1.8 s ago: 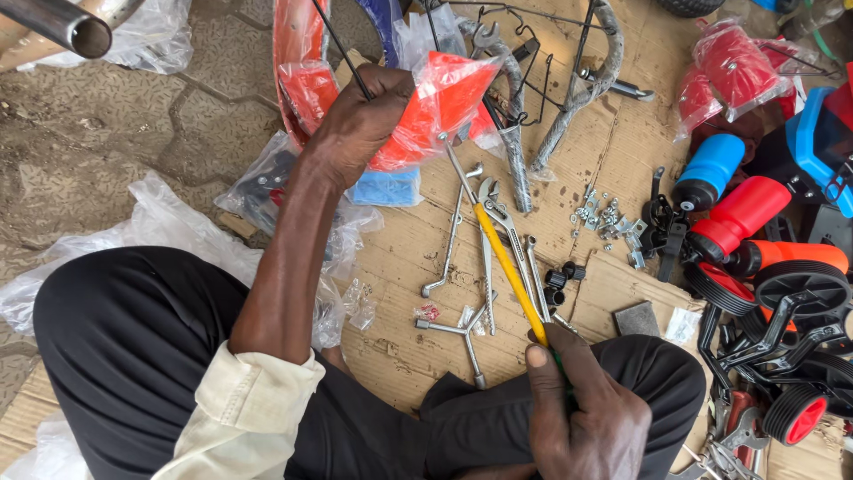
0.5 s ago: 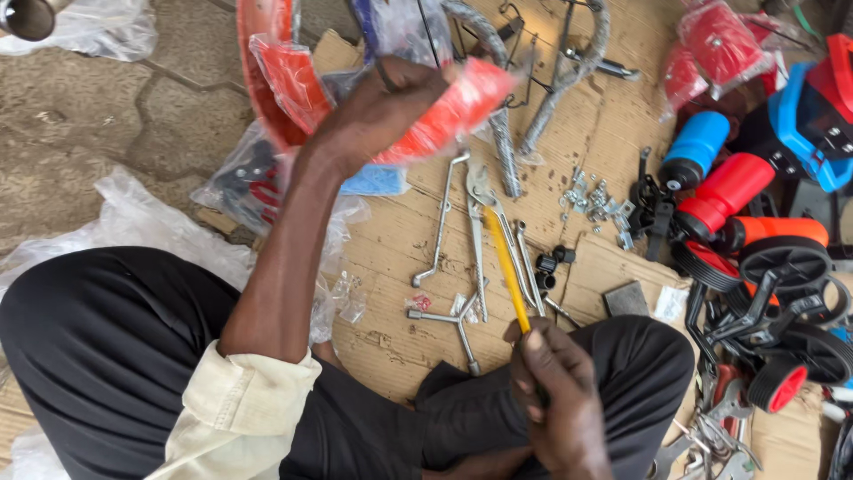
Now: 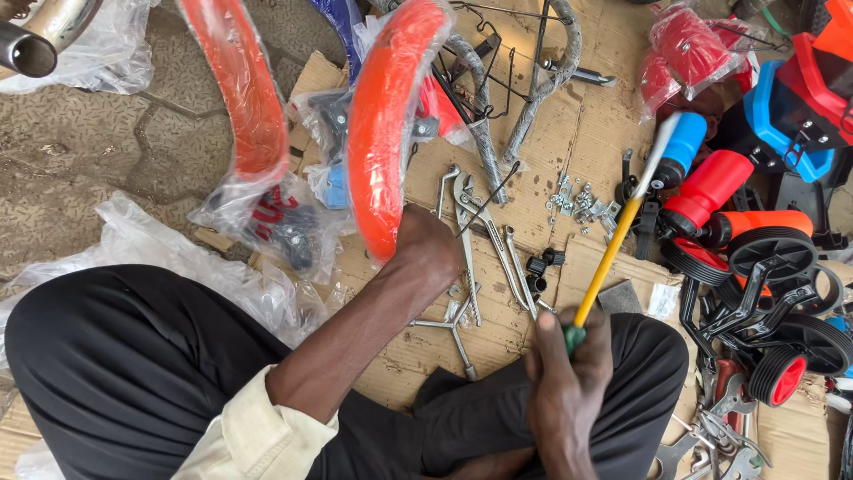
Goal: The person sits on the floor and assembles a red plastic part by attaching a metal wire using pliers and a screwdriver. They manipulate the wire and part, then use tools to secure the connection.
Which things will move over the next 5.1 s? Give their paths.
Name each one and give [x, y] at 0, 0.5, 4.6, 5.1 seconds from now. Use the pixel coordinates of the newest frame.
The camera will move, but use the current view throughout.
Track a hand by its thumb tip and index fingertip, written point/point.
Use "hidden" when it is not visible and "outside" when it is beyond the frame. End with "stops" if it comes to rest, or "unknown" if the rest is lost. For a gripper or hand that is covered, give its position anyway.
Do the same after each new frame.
red plastic mudguard with wire stay: [378, 120] [398, 136] [507, 101] [504, 93]
yellow screwdriver with green handle: [606, 264] [461, 62] hidden hidden
left hand: [433, 265]/[427, 251] [469, 223]/[479, 208] outside outside
right hand: [545, 316]/[556, 315] [411, 144]/[447, 127] unknown

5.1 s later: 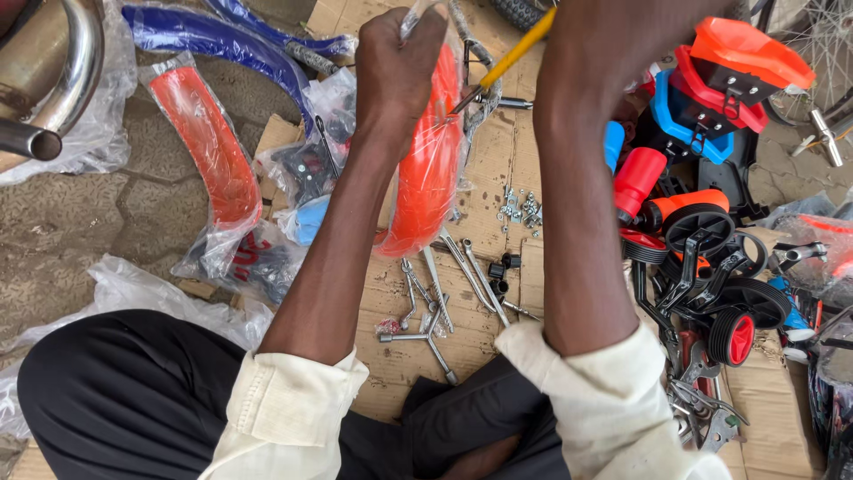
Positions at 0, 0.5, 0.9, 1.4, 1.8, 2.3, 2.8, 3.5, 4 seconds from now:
red plastic mudguard with wire stay: [429, 141] [423, 132] [423, 126] [412, 121] [395, 111] [407, 73] [671, 22] [625, 44] [623, 41]
yellow screwdriver with green handle: hidden hidden [568, 79] [561, 63] [600, 135] [545, 196] [491, 258] [491, 258] [479, 298]
left hand: [434, 13]/[432, 43] outside/[420, 2] outside/[423, 17] [447, 120]/[433, 110] [425, 125]/[423, 123] outside [315, 168]/[316, 162] [302, 167]/[298, 159] [250, 184]/[189, 175]

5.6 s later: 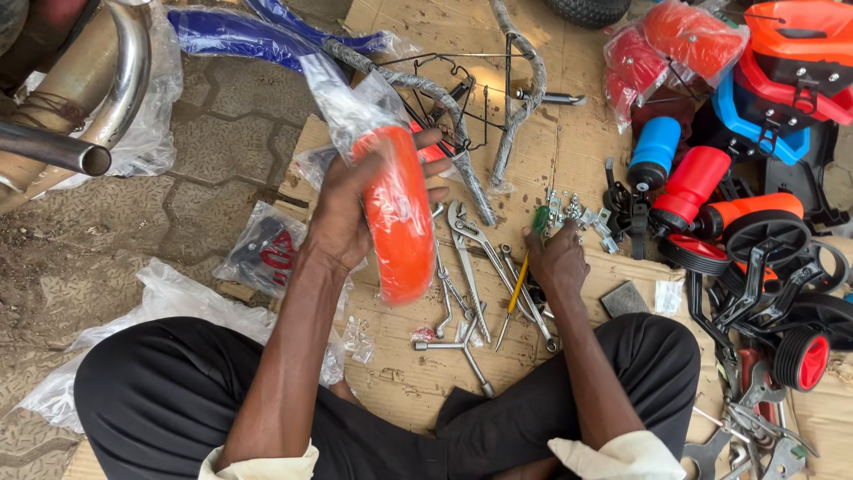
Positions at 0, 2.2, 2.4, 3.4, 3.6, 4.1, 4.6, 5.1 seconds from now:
red plastic mudguard in wrap: [397, 211] [437, 194] [423, 183] [412, 171] [405, 167] [399, 112] [410, 138] [425, 156]
yellow screwdriver with green handle: [520, 280] hidden hidden [539, 102] [564, 176] [508, 253] stops
silver slip-joint pliers: [475, 256] [475, 256] [475, 256] [475, 256] [475, 256] [465, 253] [500, 256] [475, 254]
left hand: [379, 145]/[415, 127] [445, 113]/[460, 141] [426, 96]/[426, 134] [448, 206]/[439, 177] [442, 187]/[436, 168] [445, 183]/[433, 148] [432, 170]/[420, 147] [424, 180]/[415, 165]

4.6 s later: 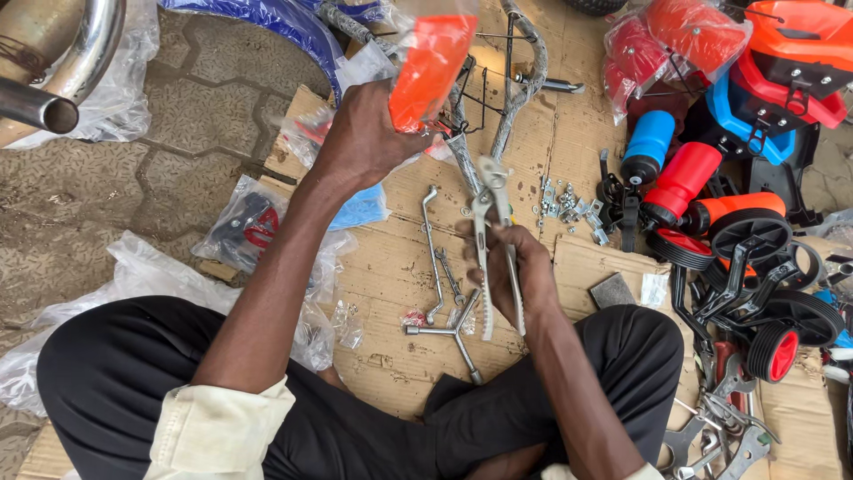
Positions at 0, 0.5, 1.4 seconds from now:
red plastic mudguard in wrap: [411, 104] [425, 124] [424, 129]
silver slip-joint pliers: [494, 233] [471, 224] [439, 209]
left hand: [433, 138]/[421, 114] [423, 149]/[415, 133] [422, 143]/[416, 105]
right hand: [493, 235]/[477, 212] [473, 242]/[451, 214] [426, 231]/[402, 218]

